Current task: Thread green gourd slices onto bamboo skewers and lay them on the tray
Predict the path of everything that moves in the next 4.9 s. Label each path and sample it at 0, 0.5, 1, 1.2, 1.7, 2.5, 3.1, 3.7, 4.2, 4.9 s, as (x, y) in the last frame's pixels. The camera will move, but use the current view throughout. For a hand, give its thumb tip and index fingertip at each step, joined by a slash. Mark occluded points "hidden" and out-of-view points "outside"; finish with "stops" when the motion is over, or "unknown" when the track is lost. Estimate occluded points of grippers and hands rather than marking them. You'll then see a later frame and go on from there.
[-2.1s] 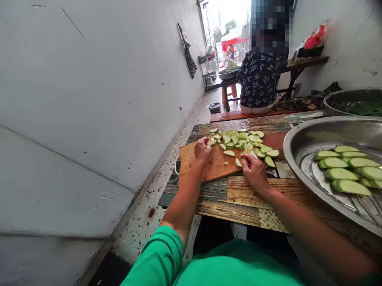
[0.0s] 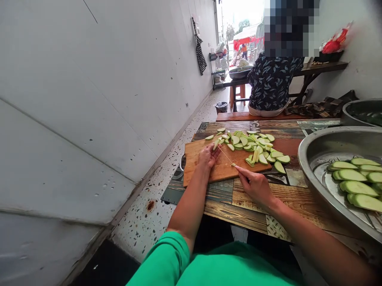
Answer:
pair of bamboo skewers: (227, 156) (227, 157) (226, 157) (226, 156) (227, 157) (225, 160) (228, 162) (233, 159) (236, 159) (253, 151)
green gourd slice: (216, 145) (217, 145) (217, 144) (217, 144) (219, 144) (217, 145) (220, 147) (228, 151) (232, 152) (257, 155)
left hand: (214, 144)/(214, 143) (216, 143)/(214, 143) (215, 143)/(214, 143) (216, 143)/(214, 143) (218, 143)/(217, 142) (211, 139)/(217, 138) (220, 143)/(221, 143) (232, 145)/(233, 148) (234, 146)/(236, 148) (240, 145)/(242, 136)
right hand: (240, 174)/(234, 167) (240, 174)/(234, 168) (240, 174)/(234, 168) (240, 174)/(234, 168) (240, 175)/(233, 169) (231, 173)/(227, 174) (232, 173)/(230, 175) (236, 168)/(234, 168) (237, 167)/(234, 170) (254, 159)/(245, 162)

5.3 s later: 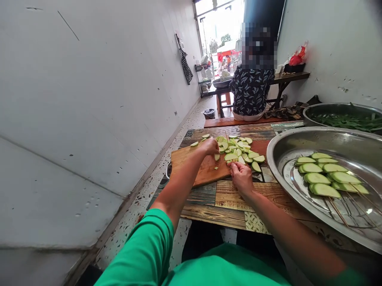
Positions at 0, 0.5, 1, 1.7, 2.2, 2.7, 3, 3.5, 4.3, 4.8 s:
pair of bamboo skewers: (230, 153) (210, 163) (207, 165) stops
green gourd slice: (231, 156) (215, 169) (213, 171) stops
green gourd slice: (217, 156) (202, 147) (194, 148) (193, 149) (194, 148) (197, 150) stops
left hand: (220, 156)/(219, 151) (199, 147)/(199, 146) (192, 148)/(191, 147) (190, 147)/(190, 147) (192, 147)/(192, 146) (196, 148)/(196, 146) (192, 144)/(196, 145) (196, 147)/(198, 147) (194, 146)/(199, 144) (191, 144)/(199, 142)
right hand: (231, 162)/(226, 165) (217, 175)/(216, 178) (216, 178)/(214, 178) (216, 179)/(214, 179) stops

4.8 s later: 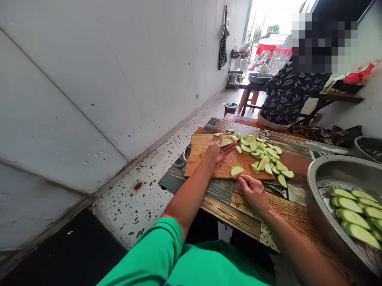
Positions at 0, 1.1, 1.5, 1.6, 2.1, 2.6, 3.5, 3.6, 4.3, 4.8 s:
pair of bamboo skewers: (233, 160) (246, 160) (255, 156) (257, 156) (270, 154) (263, 155) (236, 160) stops
green gourd slice: (237, 170) (245, 166) (255, 162) (257, 161) (270, 160) (262, 161) (241, 170) stops
green gourd slice: (226, 142) (245, 154) (254, 154) (256, 153) (271, 153) (263, 153) (237, 163) stops
green gourd slice: hidden hidden hidden hidden (248, 151) (245, 139) (224, 139) stops
left hand: (221, 134)/(229, 135) (242, 146)/(244, 151) (242, 142)/(244, 145) (244, 146)/(246, 144) (246, 153)/(250, 153) (246, 139)/(247, 138) (222, 138)/(224, 136) (221, 138)/(222, 136) stops
right hand: (238, 178)/(234, 180) (245, 173)/(239, 176) (256, 168)/(248, 169) unknown

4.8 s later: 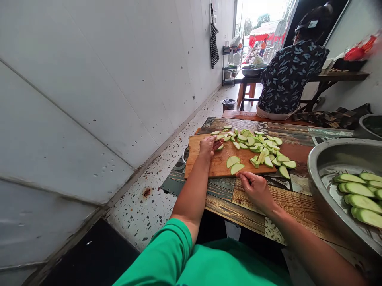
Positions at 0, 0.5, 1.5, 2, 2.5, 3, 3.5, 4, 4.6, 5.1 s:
green gourd slice: (219, 137) (221, 137) (225, 138) (225, 138) (221, 138) (225, 139) (227, 140) (227, 140) (227, 141) (232, 143)
left hand: (217, 136)/(216, 135) (219, 136)/(218, 136) (222, 136)/(221, 137) (222, 137)/(221, 137) (220, 137)/(219, 136) (223, 137)/(222, 138) (225, 138)/(225, 138) (224, 137)/(225, 137) (226, 139)/(227, 138) (229, 140)/(230, 138)

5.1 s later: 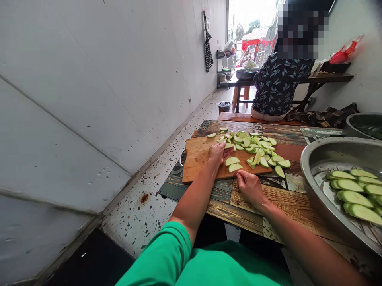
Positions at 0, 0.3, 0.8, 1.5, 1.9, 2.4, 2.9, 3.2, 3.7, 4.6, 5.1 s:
pair of bamboo skewers: (232, 158) (233, 157) (237, 155) (256, 148) (259, 148) (241, 153) (230, 159) (230, 159) (229, 159) (231, 159) (227, 159)
green gourd slice: (235, 168) (237, 167) (240, 165) (258, 154) (259, 154) (244, 161) (235, 168) (235, 168) (235, 168) (237, 168) (232, 167)
green gourd slice: (232, 160) (234, 160) (238, 158) (256, 147) (258, 147) (241, 154) (231, 161) (231, 162) (231, 161) (233, 161) (229, 160)
green gourd slice: (228, 145) (229, 146) (237, 148) (254, 140) (258, 140) (238, 147) (228, 154) (227, 155) (227, 154) (229, 154) (225, 154)
left hand: (225, 142)/(226, 141) (229, 143)/(229, 142) (234, 144)/(234, 145) (227, 140)/(228, 135) (231, 150)/(237, 148) (228, 142)/(226, 137) (217, 139)/(217, 137) (215, 138)/(216, 136) (216, 139)/(215, 137) (221, 139)/(220, 137) (216, 135)/(221, 136)
right hand: (237, 174)/(235, 181) (238, 173)/(236, 179) (241, 172)/(237, 176) (257, 162)/(250, 163) (260, 162)/(252, 163) (246, 169)/(241, 170) (238, 174)/(235, 179) (238, 175)/(234, 178) (238, 175)/(234, 179) (239, 174)/(235, 178) (234, 174)/(233, 180)

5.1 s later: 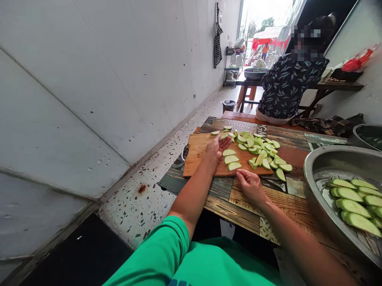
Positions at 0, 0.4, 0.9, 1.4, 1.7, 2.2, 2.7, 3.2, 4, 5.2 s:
pair of bamboo skewers: (230, 157) (232, 159) (236, 157) (245, 153) (244, 153) (242, 154) (242, 154) (242, 154) (247, 154) (251, 149)
green gourd slice: (235, 166) (236, 167) (239, 166) (247, 160) (245, 161) (244, 161) (244, 160) (245, 161) (249, 159) (250, 146)
green gourd slice: (232, 159) (233, 160) (236, 159) (245, 153) (244, 154) (242, 154) (242, 154) (242, 154) (245, 151) (248, 139)
green gourd slice: (229, 153) (231, 154) (234, 152) (243, 147) (242, 147) (240, 147) (239, 145) (240, 144) (241, 141) (246, 133)
green gourd slice: (224, 137) (227, 138) (232, 142) (242, 139) (241, 139) hidden hidden hidden hidden hidden
left hand: (220, 132)/(226, 134) (224, 137)/(226, 137) (231, 141)/(233, 139) (244, 145)/(245, 147) (248, 147)/(245, 149) (244, 146)/(243, 147) (241, 145)/(243, 146) (240, 143)/(243, 144) (252, 149)/(249, 151) (258, 154)/(258, 160)
right hand: (236, 173)/(234, 179) (238, 174)/(234, 178) (240, 172)/(237, 177) (248, 168)/(242, 171) (246, 168)/(240, 171) (246, 169)/(241, 172) (246, 167)/(242, 170) (246, 167)/(243, 171) (250, 168)/(244, 165) (254, 164)/(247, 166)

